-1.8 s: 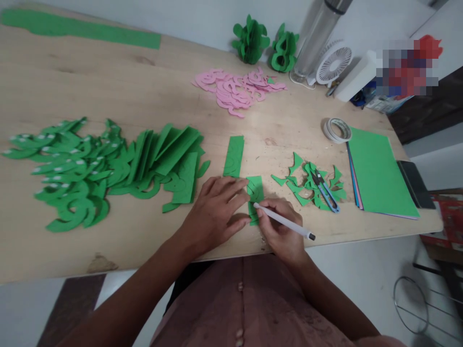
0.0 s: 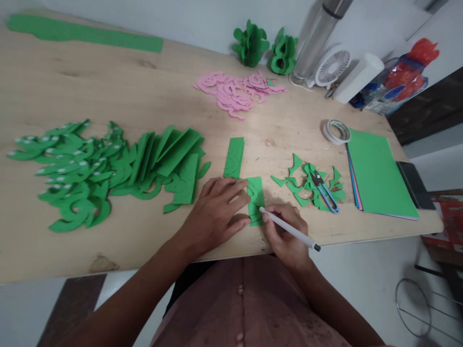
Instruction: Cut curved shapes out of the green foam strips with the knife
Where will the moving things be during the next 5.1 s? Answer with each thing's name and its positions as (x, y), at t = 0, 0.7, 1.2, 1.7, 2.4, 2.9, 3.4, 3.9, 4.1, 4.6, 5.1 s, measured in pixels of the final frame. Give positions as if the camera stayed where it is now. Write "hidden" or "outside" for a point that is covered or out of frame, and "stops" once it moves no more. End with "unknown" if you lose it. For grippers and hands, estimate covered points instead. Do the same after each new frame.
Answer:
white pen with black end: (290, 228) (291, 229) (290, 231) (292, 231) (291, 225) (288, 222) (287, 222) (290, 221) (291, 220) stops

